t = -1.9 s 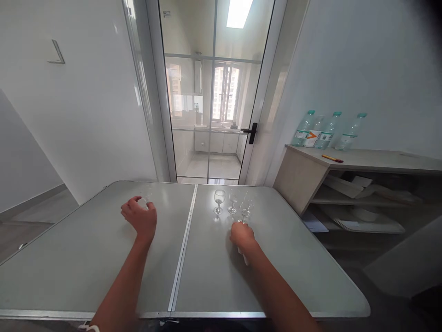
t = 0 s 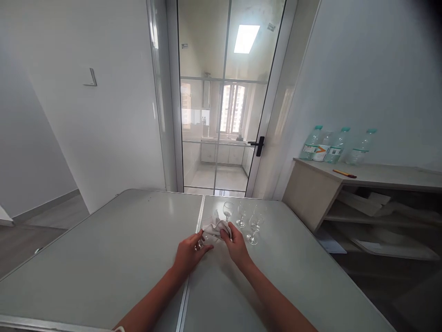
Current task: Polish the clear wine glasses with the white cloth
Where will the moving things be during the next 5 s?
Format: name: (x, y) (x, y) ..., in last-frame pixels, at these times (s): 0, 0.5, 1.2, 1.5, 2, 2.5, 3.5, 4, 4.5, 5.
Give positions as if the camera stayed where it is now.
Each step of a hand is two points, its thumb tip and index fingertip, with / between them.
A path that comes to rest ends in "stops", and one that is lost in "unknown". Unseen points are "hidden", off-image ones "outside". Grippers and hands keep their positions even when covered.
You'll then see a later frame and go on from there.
clear wine glass: (209, 236) (214, 238) (210, 236) (213, 241) (211, 236) (214, 241) (215, 250) (216, 247) (212, 240) (216, 247)
white cloth: (218, 230) (224, 233) (227, 227) (223, 240) (230, 230) (224, 237) (225, 247) (226, 240) (223, 237) (231, 235)
left hand: (211, 246)/(207, 231) (215, 251)/(212, 232) (212, 246)/(208, 229) (214, 251)/(213, 233) (211, 245)/(208, 228) (213, 250)/(213, 234) (215, 249)/(216, 252) (219, 253)/(219, 241) (214, 246)/(215, 248) (216, 254)/(215, 237)
right hand: (220, 230)/(220, 234) (220, 239)/(219, 227) (224, 231)/(224, 227) (221, 247)/(216, 228) (228, 228)/(229, 229) (222, 239)/(218, 229) (225, 245)/(217, 228) (225, 238)/(218, 223) (222, 241)/(215, 224) (232, 238)/(222, 228)

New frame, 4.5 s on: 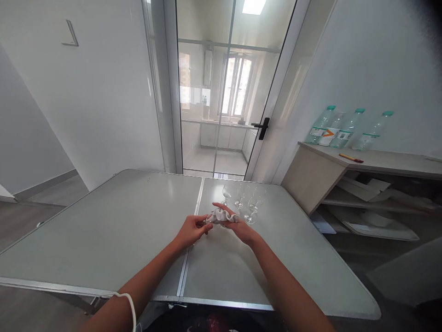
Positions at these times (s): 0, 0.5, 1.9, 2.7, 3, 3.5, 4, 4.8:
clear wine glass: (211, 219) (215, 225) (216, 230) (215, 216) (213, 220) (213, 229) (219, 224) (204, 213)
white cloth: (222, 217) (230, 215) (226, 220) (224, 212) (222, 217) (224, 226) (227, 220) (212, 244)
left hand: (213, 225)/(214, 226) (215, 232)/(214, 216) (215, 231)/(211, 236) (211, 226)/(212, 210) (215, 230)/(216, 220) (213, 227)/(208, 234) (214, 234)/(218, 217) (210, 218)/(205, 212)
right hand: (221, 220)/(215, 204) (231, 218)/(222, 208) (224, 221)/(218, 213) (224, 210)/(222, 200) (222, 213)/(219, 200) (223, 230)/(213, 217) (227, 210)/(223, 208) (218, 250)/(201, 232)

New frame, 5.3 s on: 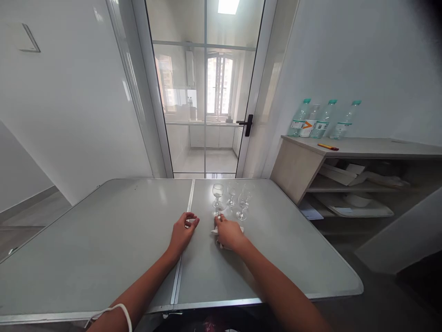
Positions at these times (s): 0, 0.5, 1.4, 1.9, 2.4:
clear wine glass: (220, 216) (227, 202) (227, 203) hidden hidden
white cloth: (217, 237) (219, 235) (195, 226) (207, 219) (206, 223)
left hand: (199, 219)/(195, 218) (204, 225)/(200, 234) (180, 213)/(176, 209) (189, 215)/(191, 211) (190, 218)/(193, 212)
right hand: (222, 240)/(215, 218) (217, 225)/(218, 223) (212, 217)/(210, 218) (222, 203)/(220, 196) (224, 205)/(223, 190)

